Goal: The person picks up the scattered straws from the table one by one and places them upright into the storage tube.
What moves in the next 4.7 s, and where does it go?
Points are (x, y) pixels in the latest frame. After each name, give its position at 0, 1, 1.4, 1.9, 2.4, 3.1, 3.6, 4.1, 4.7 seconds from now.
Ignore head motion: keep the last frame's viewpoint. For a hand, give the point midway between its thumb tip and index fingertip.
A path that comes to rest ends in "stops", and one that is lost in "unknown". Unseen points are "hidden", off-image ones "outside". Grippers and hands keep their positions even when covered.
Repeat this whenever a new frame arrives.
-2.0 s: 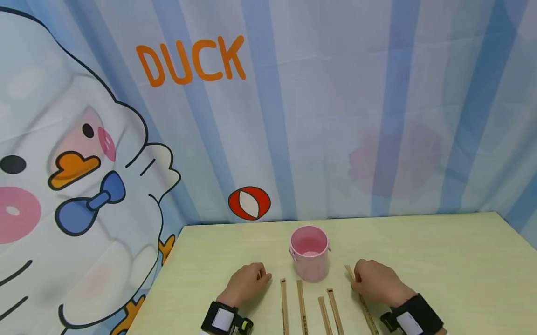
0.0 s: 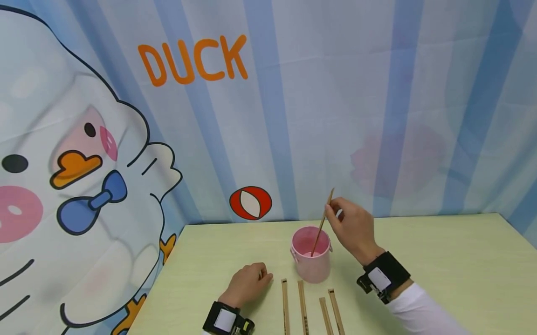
paper-wrapped straw: (286, 308) (286, 308) (286, 308) (286, 308) (286, 308) (286, 308) (284, 310) (278, 303) (264, 264)
left hand: (269, 271) (268, 270) (268, 270) (268, 271) (270, 272) (283, 289) (279, 287) (271, 273) (249, 229)
right hand: (323, 206) (326, 216) (351, 239) (356, 269) stops

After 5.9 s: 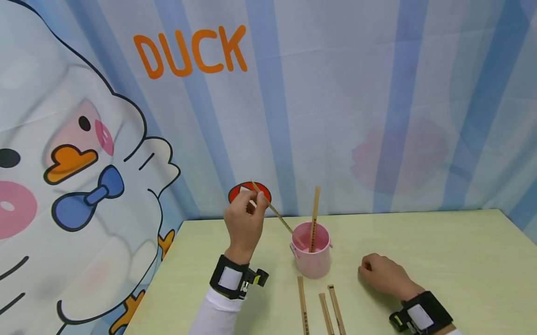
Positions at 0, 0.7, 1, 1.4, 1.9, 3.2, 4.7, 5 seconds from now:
paper-wrapped straw: (279, 217) (291, 230) (294, 232) (292, 229) stops
paper-wrapped straw: (336, 310) (336, 310) (336, 310) (336, 310) (336, 310) (336, 310) (341, 304) (347, 302)
left hand: (262, 195) (283, 218) (287, 221) (282, 222) (278, 238) (274, 265) stops
right hand: (355, 266) (356, 265) (355, 265) (355, 266) (354, 266) (343, 270) (337, 292) (342, 283)

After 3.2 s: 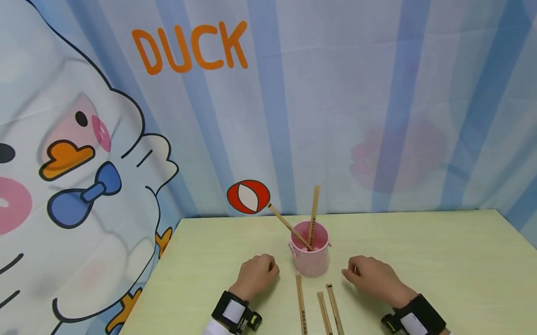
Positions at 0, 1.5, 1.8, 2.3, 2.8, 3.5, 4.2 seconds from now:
paper-wrapped straw: (335, 309) (339, 303) (345, 301) (373, 275) (362, 213) (338, 198) (326, 218)
right hand: (341, 269) (335, 291) (340, 282) (363, 240) (360, 185) (340, 181) (321, 207)

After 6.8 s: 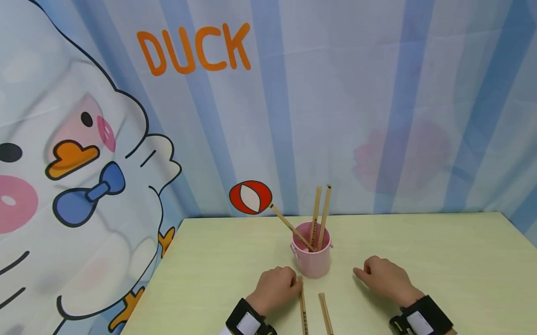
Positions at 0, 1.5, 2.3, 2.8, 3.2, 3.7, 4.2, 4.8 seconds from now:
paper-wrapped straw: (303, 305) (277, 292) (276, 234) (273, 206) (282, 217) (285, 223) stops
left hand: (295, 278) (271, 259) (255, 199) (256, 187) (268, 197) (274, 205) (277, 212) (275, 249)

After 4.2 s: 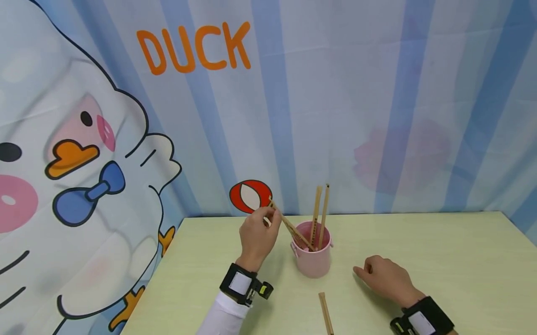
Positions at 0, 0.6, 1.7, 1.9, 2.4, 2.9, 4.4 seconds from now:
paper-wrapped straw: (326, 314) (326, 314) (326, 314) (326, 314) (327, 315) (326, 316) (347, 277)
left hand: (277, 211) (276, 249) (277, 262) stops
right hand: (354, 267) (355, 268) (330, 296) (325, 306) (325, 313) (327, 314) (337, 245)

